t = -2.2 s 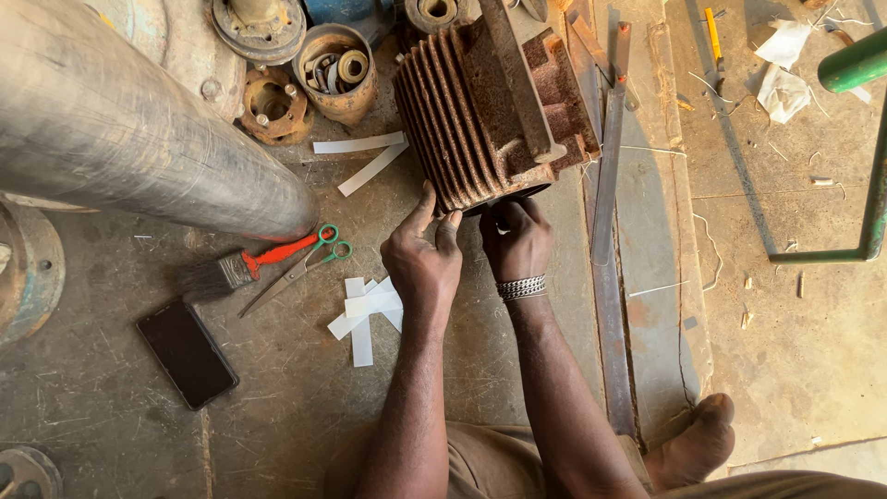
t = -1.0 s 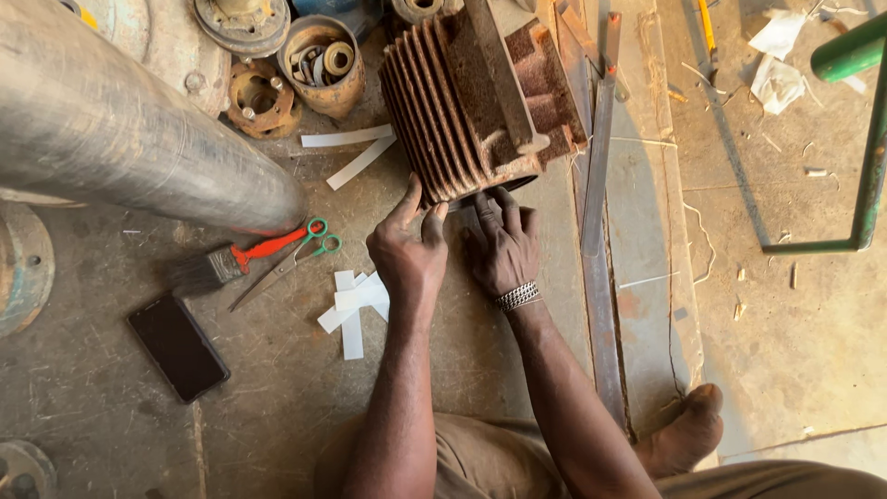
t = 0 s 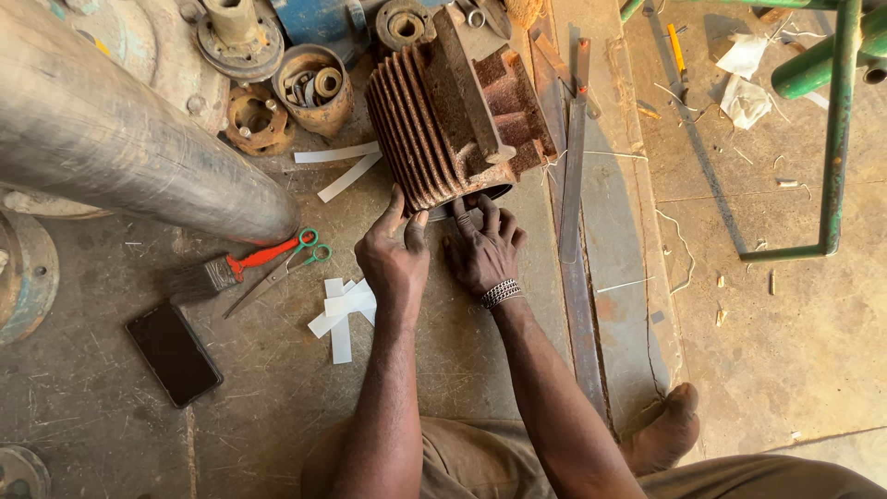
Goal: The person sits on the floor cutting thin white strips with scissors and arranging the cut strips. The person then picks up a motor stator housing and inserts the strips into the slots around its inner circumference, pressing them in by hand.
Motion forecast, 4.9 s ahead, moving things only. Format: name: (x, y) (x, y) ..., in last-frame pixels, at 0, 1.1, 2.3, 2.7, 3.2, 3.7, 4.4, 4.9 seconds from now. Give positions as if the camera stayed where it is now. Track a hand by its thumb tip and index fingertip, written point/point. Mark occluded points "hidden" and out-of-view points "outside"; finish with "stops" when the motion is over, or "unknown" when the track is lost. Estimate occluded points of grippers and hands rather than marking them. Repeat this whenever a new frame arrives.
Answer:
rusty finned motor stator housing: (453, 122) (452, 124) (450, 119) (454, 124) (438, 118) (431, 110) (434, 90) (425, 90)
left hand: (424, 219)/(395, 195) (434, 213)/(393, 175) (444, 201)/(384, 159) (446, 206)/(399, 158) (431, 199)/(398, 161) (425, 187)/(407, 172) (420, 142)/(411, 145) (410, 136)/(400, 147)
right hand: (444, 244)/(455, 196) (442, 230)/(453, 181) (486, 188)/(522, 155) (497, 191)/(520, 181) (512, 161)/(532, 158) (515, 153)/(532, 152) (500, 120)/(505, 121) (489, 113)/(492, 119)

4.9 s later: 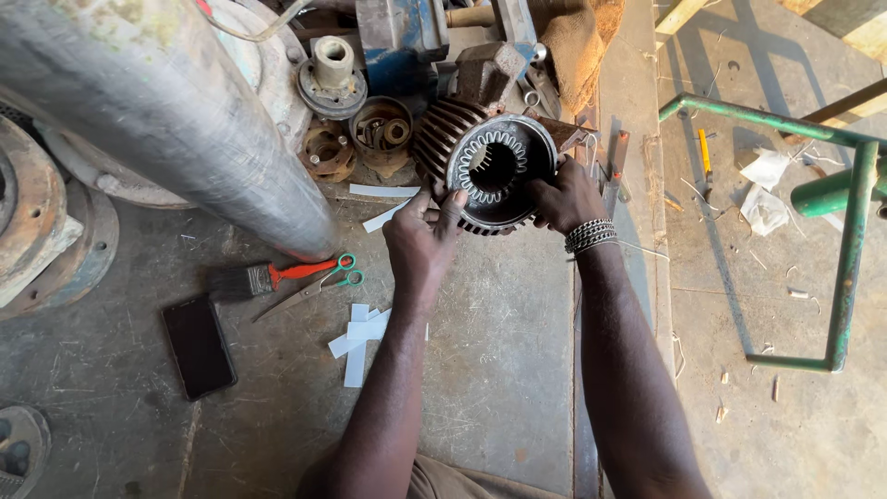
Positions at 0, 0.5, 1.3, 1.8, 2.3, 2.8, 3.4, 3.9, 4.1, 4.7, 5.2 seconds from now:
white insulation strip: hidden hidden hidden hidden (523, 297) (573, 350) outside (529, 418) (545, 402) (592, 357) (533, 215)
white insulation strip: (367, 330) (367, 330) (389, 327) (506, 306) (497, 308) (513, 309) stops
white insulation strip: (356, 352) (356, 352) hidden hidden (506, 311) (495, 330) stops
white insulation strip: hidden hidden (400, 357) (469, 348) (526, 340) (515, 338) stops
left hand: (462, 191)/(449, 198) (459, 191)/(408, 164) (357, 185)/(349, 155) (349, 190)/(348, 162) (480, 290)/(482, 256) (477, 433)/(484, 408) outside outside (545, 458)/(576, 458) (573, 359)/(599, 356) (529, 249)/(548, 248)
right hand: (531, 182)/(533, 187) (547, 191)/(574, 170) (395, 365)/(385, 322) (482, 340)/(475, 302) (513, 313)/(524, 286) (560, 372)/(571, 334) outside (505, 371)/(483, 352) (525, 303)/(504, 278) (600, 376)/(605, 344) (534, 214)/(546, 209)

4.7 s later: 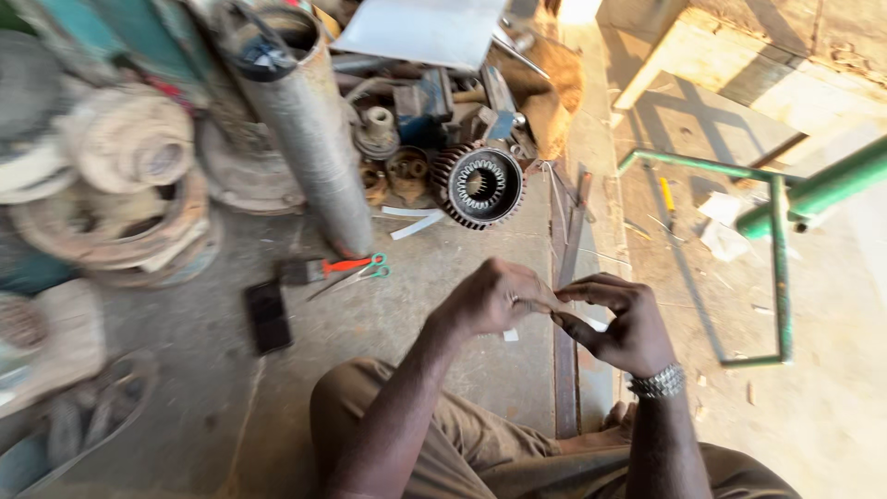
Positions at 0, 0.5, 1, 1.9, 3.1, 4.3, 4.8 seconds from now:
white insulation strip: (554, 305) (521, 230) hidden hidden hidden hidden (526, 205)
left hand: (543, 311)/(559, 304) (522, 261)/(538, 263) (543, 261)/(551, 251) (530, 233)/(534, 229) (500, 246)/(459, 222) (495, 247)/(456, 219) (509, 175)/(487, 138)
right hand: (560, 318)/(562, 293) (522, 229)/(530, 226) (529, 220)/(527, 222) (520, 224)/(532, 217) (522, 232)/(535, 227) (523, 223)/(528, 231) (518, 232)/(528, 229)

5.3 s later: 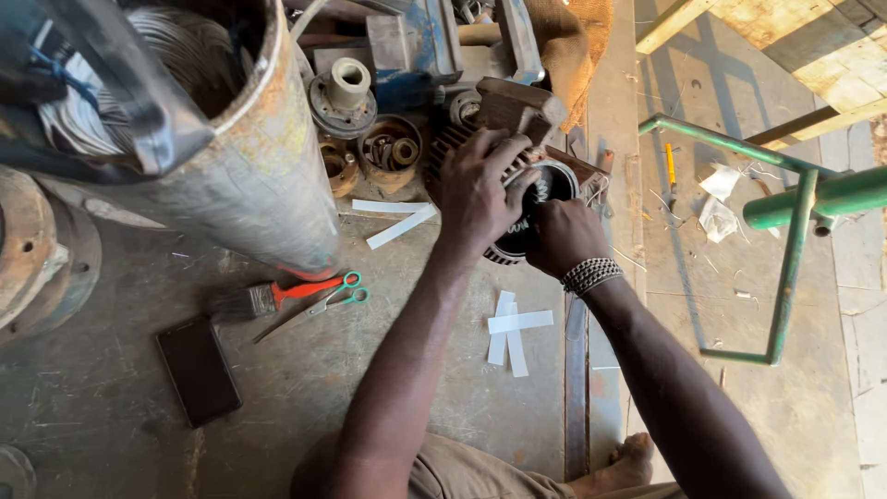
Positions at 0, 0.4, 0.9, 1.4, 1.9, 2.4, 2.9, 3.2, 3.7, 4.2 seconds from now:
white insulation strip: (539, 216) (539, 233) (532, 229) (526, 225) (519, 220) (514, 220) (509, 218) (507, 218) hidden hidden
left hand: (536, 171)/(524, 138) (537, 178)/(526, 145) (535, 175)/(520, 145) (531, 169)/(515, 140) (527, 162)/(510, 135) (518, 162)/(499, 134) (518, 160)/(500, 132) (518, 160)/(501, 132) (513, 160)/(501, 131) (509, 166)/(498, 136)
right hand: (526, 236)/(540, 234) (528, 242)/(539, 240) (528, 233)/(526, 230) (523, 231)/(523, 229) (525, 270)/(525, 227) (520, 285)/(519, 228) (524, 282)/(513, 223) (525, 281)/(511, 220) (522, 263)/(512, 218) (509, 231)/(507, 221)

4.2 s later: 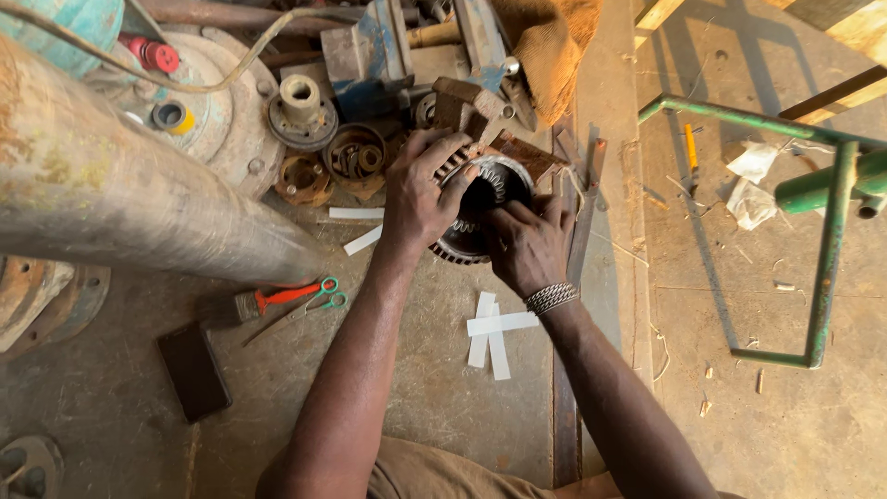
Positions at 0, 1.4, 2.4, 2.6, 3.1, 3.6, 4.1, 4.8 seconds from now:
white insulation strip: (503, 323) (491, 311) (501, 317) (501, 313) (518, 244) hidden hidden hidden
left hand: (474, 166)/(462, 136) (449, 209)/(442, 188) (507, 312)/(513, 307) (505, 312)/(512, 306) (502, 268)/(507, 260) (529, 229)/(534, 232) (530, 218)/(551, 200) (513, 210)/(540, 192)
right hand: (488, 231)/(486, 221) (475, 316)/(478, 292) (514, 325)/(512, 298) (512, 324)/(513, 297) (526, 249)/(535, 244) (514, 205)/(519, 203) (517, 193)/(526, 196) (503, 195)/(517, 193)

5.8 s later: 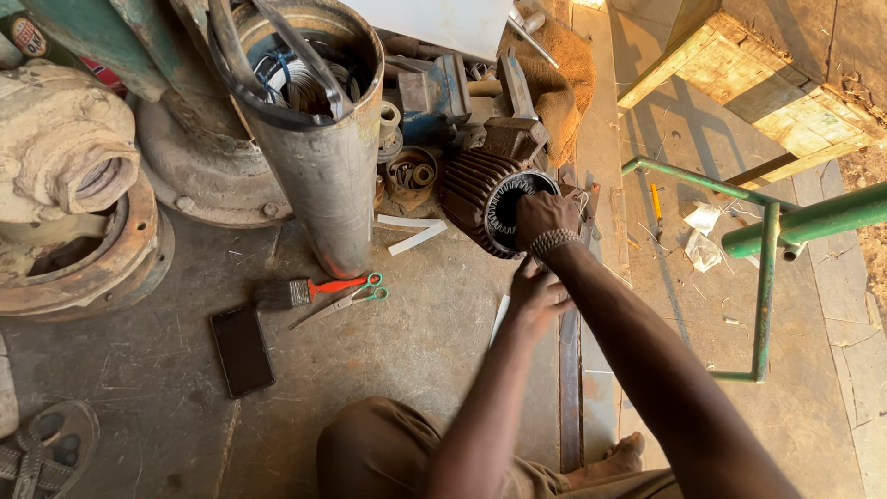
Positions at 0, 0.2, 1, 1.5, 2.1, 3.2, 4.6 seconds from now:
left hand: (551, 256)/(544, 247) (510, 254)/(481, 243) (502, 255)/(474, 205) (503, 255)/(473, 206) (503, 253)/(472, 206) (497, 254)/(466, 208) (494, 253)/(460, 206)
right hand: (521, 224)/(535, 228) (508, 233)/(532, 231) (537, 236)/(547, 240) (528, 247)/(550, 246) (529, 243)/(534, 239) (541, 275)/(528, 242) (539, 281)/(535, 249)

